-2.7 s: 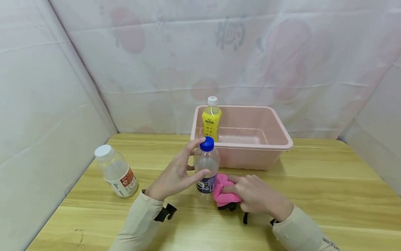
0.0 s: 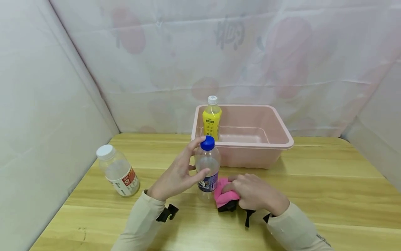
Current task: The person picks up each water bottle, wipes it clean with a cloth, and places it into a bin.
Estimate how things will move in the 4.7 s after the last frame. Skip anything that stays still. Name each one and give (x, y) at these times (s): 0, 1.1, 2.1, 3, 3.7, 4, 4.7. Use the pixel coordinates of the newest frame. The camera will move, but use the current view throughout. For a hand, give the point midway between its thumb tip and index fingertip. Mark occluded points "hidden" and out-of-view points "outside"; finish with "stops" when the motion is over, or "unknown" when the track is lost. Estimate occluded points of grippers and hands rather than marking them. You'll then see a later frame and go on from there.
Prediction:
pink cleaning cloth: (226, 195) (234, 163) (227, 190) (233, 161) (229, 176) (225, 194) (232, 173)
right hand: (238, 198) (241, 170) (238, 194) (239, 168) (239, 186) (239, 198) (241, 180)

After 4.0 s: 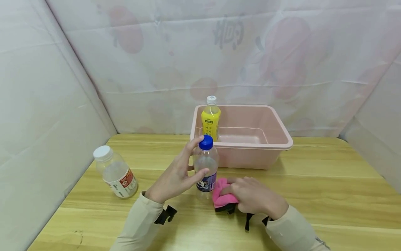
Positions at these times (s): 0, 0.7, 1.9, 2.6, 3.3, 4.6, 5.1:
pink cleaning cloth: (224, 195) (232, 174) (242, 157) (232, 162) (226, 193) (234, 162) (234, 164)
right hand: (238, 199) (240, 181) (251, 164) (241, 168) (239, 198) (239, 168) (243, 173)

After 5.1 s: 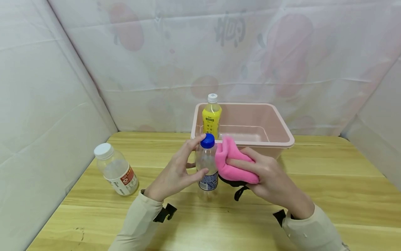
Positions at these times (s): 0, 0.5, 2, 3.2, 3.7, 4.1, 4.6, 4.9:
pink cleaning cloth: (235, 162) (225, 193) (233, 159) (225, 191) (229, 182) (234, 160) stops
right hand: (244, 171) (238, 198) (241, 166) (238, 196) (238, 189) (243, 165) (241, 166) (244, 170)

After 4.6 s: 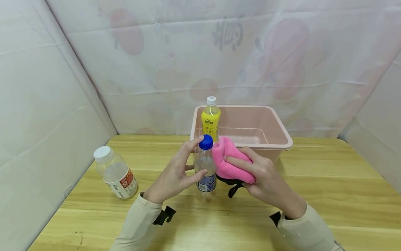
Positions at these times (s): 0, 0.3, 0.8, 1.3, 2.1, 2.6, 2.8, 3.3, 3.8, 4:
pink cleaning cloth: (232, 162) (233, 165) (225, 193) (227, 186) (233, 162) (229, 172) (225, 191) (224, 199) (239, 207) (243, 199)
left hand: (210, 155) (211, 155) (210, 155) (210, 155) (211, 156) (211, 155) (211, 156) (211, 155) (209, 156) (200, 151)
right hand: (240, 168) (243, 171) (237, 197) (239, 191) (240, 169) (239, 182) (238, 199) (237, 207) (256, 207) (259, 202)

